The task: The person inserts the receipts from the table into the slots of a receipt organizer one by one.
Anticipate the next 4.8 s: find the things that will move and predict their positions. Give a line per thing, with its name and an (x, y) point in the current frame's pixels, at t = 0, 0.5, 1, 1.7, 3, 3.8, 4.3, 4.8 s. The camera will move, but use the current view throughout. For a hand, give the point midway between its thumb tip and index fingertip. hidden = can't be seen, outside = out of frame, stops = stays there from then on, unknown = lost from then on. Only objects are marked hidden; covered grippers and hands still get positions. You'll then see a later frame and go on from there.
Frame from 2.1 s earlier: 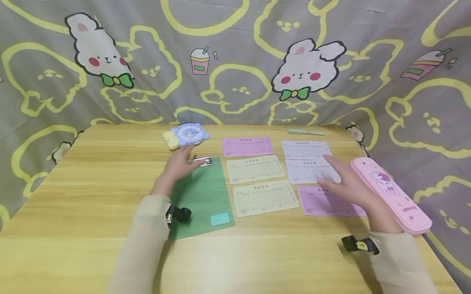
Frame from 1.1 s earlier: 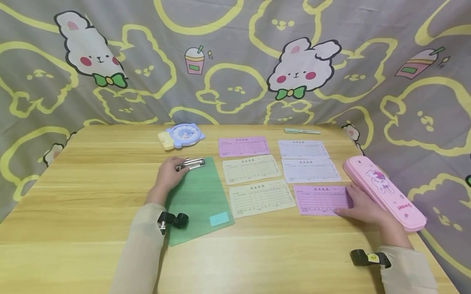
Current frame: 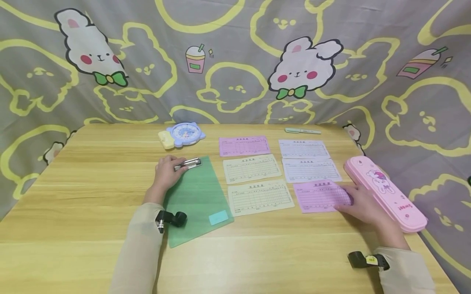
pink receipt: (322, 197) (327, 197) (326, 198) (326, 207) (238, 165) (190, 176) (185, 177) (185, 175)
right hand: (338, 197) (343, 194) (343, 192) (348, 194) (266, 153) (210, 169) (202, 172) (202, 171)

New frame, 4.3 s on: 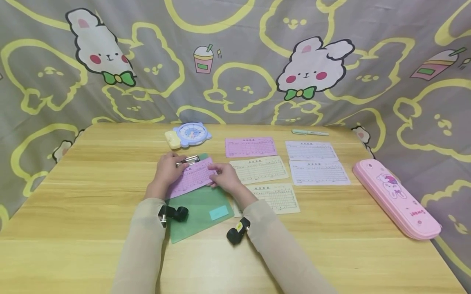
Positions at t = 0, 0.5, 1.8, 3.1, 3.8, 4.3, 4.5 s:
yellow receipt: (274, 198) (274, 198) (274, 198) (274, 198) (274, 198) (264, 201) (264, 201)
right hand: (208, 173) (208, 171) (209, 169) (284, 174) (289, 194) stops

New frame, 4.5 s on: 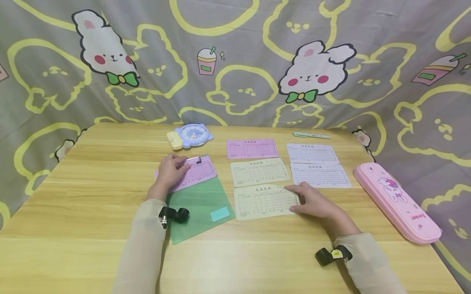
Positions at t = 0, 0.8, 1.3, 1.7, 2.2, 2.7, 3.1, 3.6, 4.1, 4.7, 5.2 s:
yellow receipt: (266, 202) (265, 208) (266, 208) (271, 198) (244, 180) (213, 181) (203, 184) (196, 184) (193, 181) (191, 179) (190, 177)
right hand: (289, 199) (287, 195) (289, 195) (298, 184) (270, 169) (237, 169) (227, 174) (220, 174) (214, 173) (211, 173) (209, 171)

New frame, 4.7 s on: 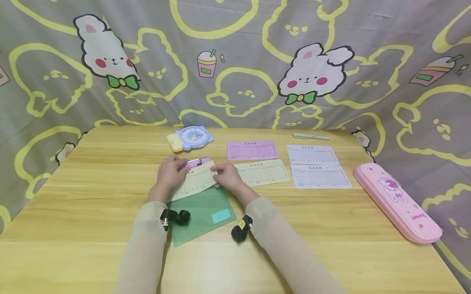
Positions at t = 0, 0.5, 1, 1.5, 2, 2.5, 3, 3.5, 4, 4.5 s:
right hand: (212, 175) (210, 173) (208, 170) (208, 169) (210, 170) (223, 170) (264, 166) (313, 163) (332, 168) (336, 172)

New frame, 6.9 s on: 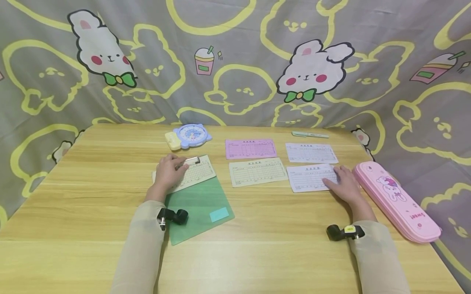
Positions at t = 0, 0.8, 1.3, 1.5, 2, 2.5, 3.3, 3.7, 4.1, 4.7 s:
white receipt: (313, 178) (312, 177) (313, 176) (314, 176) (313, 177) (315, 174) (313, 184) stops

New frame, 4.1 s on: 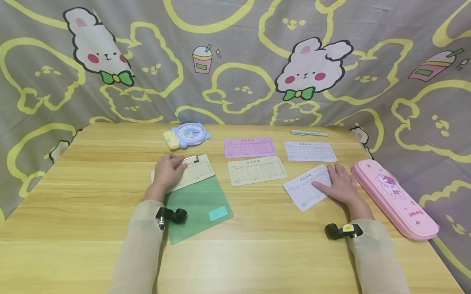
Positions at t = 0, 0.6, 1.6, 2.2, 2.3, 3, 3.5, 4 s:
right hand: (324, 174) (325, 173) (328, 173) (329, 171) (329, 170) (327, 171) (328, 171) (333, 170)

